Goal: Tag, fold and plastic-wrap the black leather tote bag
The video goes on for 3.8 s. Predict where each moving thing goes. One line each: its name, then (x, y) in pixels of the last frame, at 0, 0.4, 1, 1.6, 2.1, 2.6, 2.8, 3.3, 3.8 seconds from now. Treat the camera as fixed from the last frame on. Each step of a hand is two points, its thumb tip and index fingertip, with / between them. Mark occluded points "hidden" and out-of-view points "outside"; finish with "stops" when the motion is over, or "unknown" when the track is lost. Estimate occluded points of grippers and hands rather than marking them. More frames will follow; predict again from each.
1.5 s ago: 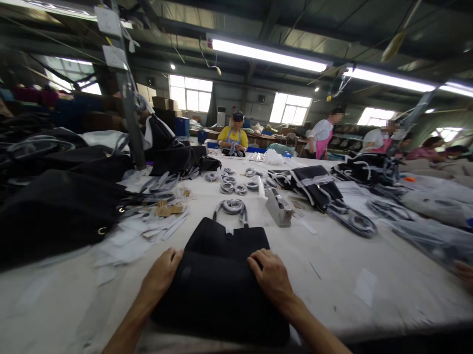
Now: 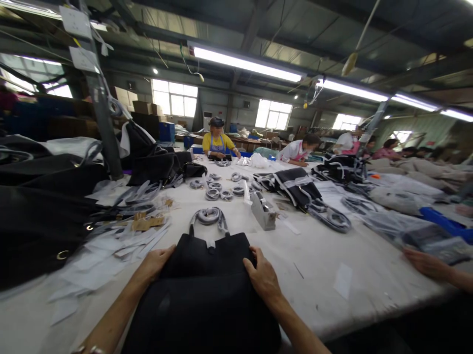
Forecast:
black leather tote bag with wrapped handles: (207, 295) (208, 293) (208, 295) (206, 292) (208, 301) (207, 305) stops
left hand: (179, 244)/(173, 262) (185, 248)/(174, 261) (182, 244)/(172, 255) (173, 245)/(166, 259) (170, 247)/(168, 254) (171, 250)/(168, 252) unknown
right hand: (247, 259)/(249, 248) (248, 259)/(248, 248) (247, 260)/(248, 247) (252, 262)/(251, 246) (250, 258)/(250, 246) (194, 275)/(196, 252) (158, 281)/(164, 253) (169, 281)/(173, 255) (211, 277)/(213, 254)

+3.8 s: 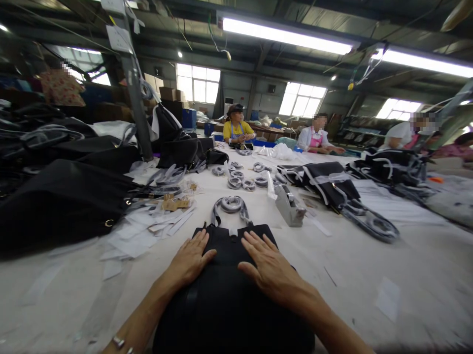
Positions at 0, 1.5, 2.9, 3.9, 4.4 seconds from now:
black leather tote bag with wrapped handles: (231, 293) (237, 291) (242, 299) (239, 295) (241, 292)
left hand: (214, 251)/(209, 235) (185, 275)/(183, 267) (203, 277)/(201, 277) (203, 275)/(200, 273) (202, 275)/(196, 269)
right hand: (238, 267)/(239, 243) (291, 271)/(292, 258) (321, 285)/(297, 274) (307, 296)/(311, 300) (320, 299)/(308, 303)

